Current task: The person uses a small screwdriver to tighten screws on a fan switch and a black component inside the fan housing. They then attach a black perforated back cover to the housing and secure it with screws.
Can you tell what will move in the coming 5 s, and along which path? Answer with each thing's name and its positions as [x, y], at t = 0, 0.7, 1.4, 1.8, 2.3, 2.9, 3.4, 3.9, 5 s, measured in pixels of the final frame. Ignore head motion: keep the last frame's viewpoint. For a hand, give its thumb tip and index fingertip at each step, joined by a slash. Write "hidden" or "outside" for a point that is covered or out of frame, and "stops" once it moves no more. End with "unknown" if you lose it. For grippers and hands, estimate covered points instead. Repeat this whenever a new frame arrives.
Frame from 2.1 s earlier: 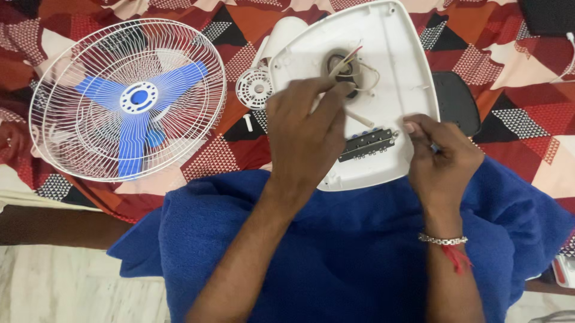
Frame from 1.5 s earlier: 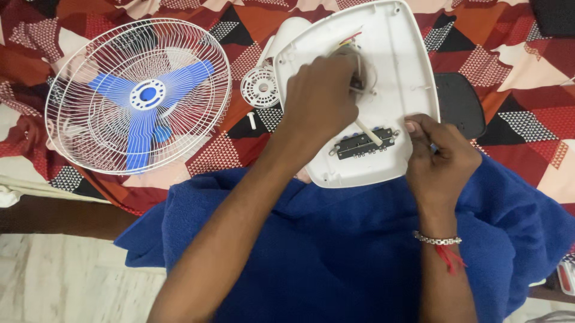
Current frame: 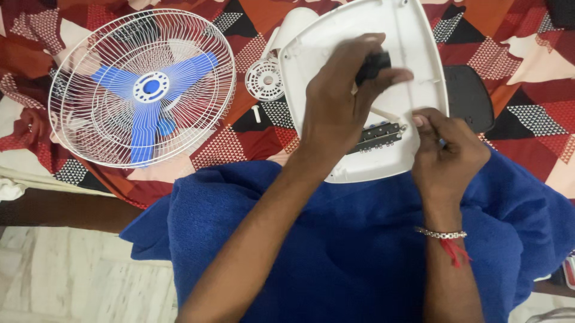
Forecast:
white plastic fan base housing: [367, 90] [381, 91] [376, 90] [373, 86] [376, 85] [375, 85] [368, 86] [374, 86] [374, 89]
small blue screwdriver: [442, 144] [453, 141] [424, 132] [403, 126] [392, 113] [381, 100] [414, 123] [394, 106] [400, 132]
black capacitor with wires: [375, 67] [369, 93] [354, 89] [352, 91] [348, 98] [346, 98] [346, 90] [352, 87] [352, 93]
left hand: [402, 77]/[379, 41] [356, 96]/[360, 81] [341, 89]/[346, 71] [338, 90]/[334, 80] [333, 92]/[327, 90] [331, 93]/[324, 94] [335, 87]/[317, 89] [344, 93]/[328, 85] [361, 105]/[346, 74]
right hand: [419, 121]/[423, 116] [431, 118]/[434, 113] [402, 122]/[424, 119] [357, 105]/[376, 96] [375, 146]/[385, 136] [366, 89]/[375, 85] [379, 115]/[397, 107] [361, 90]/[373, 92] [371, 102]/[384, 95]

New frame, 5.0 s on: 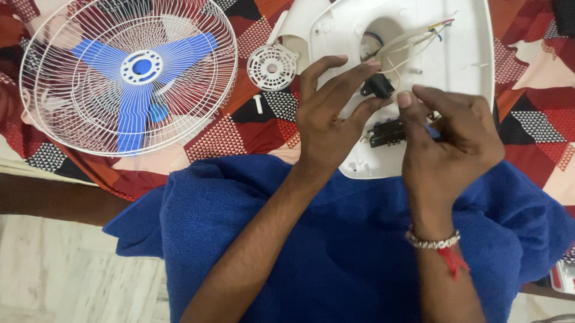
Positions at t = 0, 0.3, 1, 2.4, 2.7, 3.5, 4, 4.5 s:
small blue screwdriver: [432, 132] [401, 142] [397, 130] [381, 116] [382, 117] [385, 131] [375, 128] [406, 122]
left hand: [385, 99]/[376, 64] [382, 100]/[374, 64] [381, 100]/[376, 69] [376, 102]/[374, 71] [377, 102]/[374, 68] [374, 105]/[372, 68] [376, 101]/[368, 67] [382, 96]/[368, 70]
right hand: [402, 97]/[417, 90] [379, 110]/[385, 97] [380, 102]/[389, 96] [375, 104]/[375, 89] [370, 105]/[372, 91] [368, 116]/[378, 93] [365, 121]/[369, 96] [402, 134]/[421, 115]

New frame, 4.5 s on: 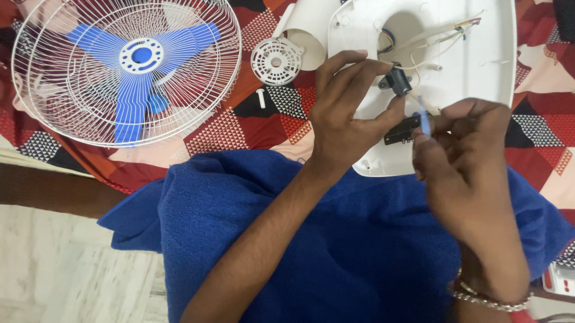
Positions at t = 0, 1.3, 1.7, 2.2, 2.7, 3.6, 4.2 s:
small blue screwdriver: [424, 123] [416, 121] [414, 122] [411, 120] [416, 115] hidden hidden
left hand: [396, 95]/[386, 68] [403, 102]/[392, 68] [405, 101]/[391, 68] [404, 100]/[392, 67] [401, 100]/[394, 70] [385, 90]/[396, 69] [389, 89]/[328, 36]
right hand: [420, 136]/[440, 116] [406, 109]/[406, 105] [415, 114]/[402, 105] [409, 112]/[402, 108] [407, 103]/[405, 101] [418, 93]/[415, 84] [423, 91]/[420, 80]

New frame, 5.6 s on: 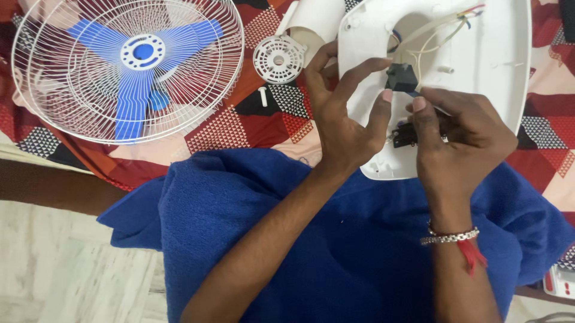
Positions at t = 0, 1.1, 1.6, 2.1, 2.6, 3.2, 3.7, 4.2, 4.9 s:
white plastic fan base housing: [434, 78] [430, 81] [432, 78] [437, 73] [449, 64] [450, 70] stops
small blue screwdriver: [420, 97] [347, 220] [387, 219] [440, 156] [431, 154] [413, 154] [412, 157] [421, 149] [444, 117]
black capacitor with wires: [402, 77] [425, 71] [440, 71] stops
small silver screw: [341, 221] hidden hidden [412, 142] [406, 129] [410, 127] stops
left hand: [386, 93]/[381, 65] [403, 87]/[391, 78] [374, 97]/[388, 70] [378, 107]/[375, 26] [375, 119]/[366, 11] [384, 123]/[368, 19] [398, 123]/[366, 23] [404, 127]/[374, 9] [403, 126]/[372, 18]
right hand: [417, 98]/[427, 93] [350, 224]/[350, 220] [375, 230]/[368, 216] [408, 147]/[421, 136] [405, 139]/[444, 120] [400, 133]/[454, 113] [401, 133]/[454, 106] [405, 132]/[467, 77] [411, 124]/[473, 77]

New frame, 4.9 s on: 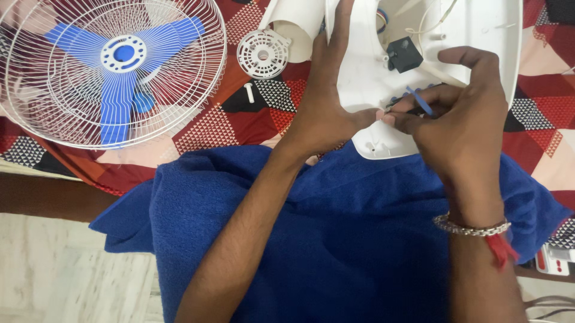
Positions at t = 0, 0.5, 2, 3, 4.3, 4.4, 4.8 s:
small blue screwdriver: [421, 102] [420, 105] [408, 141] [406, 145] [405, 137] [409, 137] [407, 132]
small silver screw: [386, 109] [386, 107] [392, 103] [391, 104] [393, 105] stops
left hand: [383, 114]/[341, 5] [380, 114]/outside [387, 113]/[336, 6] [385, 113]/[339, 8] [386, 113]/[343, 4] [386, 116]/[343, 1] [388, 116]/outside
right hand: [390, 111]/[446, 60] [385, 109]/[442, 63] [397, 129]/[398, 124] [396, 131]/[394, 127] [405, 125]/[399, 123] [403, 123]/[404, 119] [397, 120]/[423, 101]

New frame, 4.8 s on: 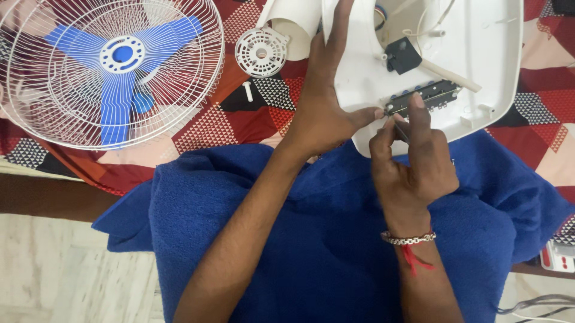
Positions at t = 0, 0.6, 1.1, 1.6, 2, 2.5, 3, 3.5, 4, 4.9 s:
small blue screwdriver: [402, 131] [408, 132] [424, 140] [438, 148] [429, 116] [422, 133] [403, 135] [401, 143] [405, 143] [416, 123]
small silver screw: [453, 162] [453, 162] [453, 162] [409, 166] [408, 143] hidden hidden hidden hidden hidden
right hand: [392, 119]/[417, 100] [411, 115]/[431, 109] [408, 161]/[425, 130] [427, 161]/[426, 148] [416, 131]/[433, 123] [403, 122]/[403, 110] [401, 126]/[397, 125] [413, 138]/[391, 126] [394, 121]/[395, 114] [400, 117]/[427, 103]

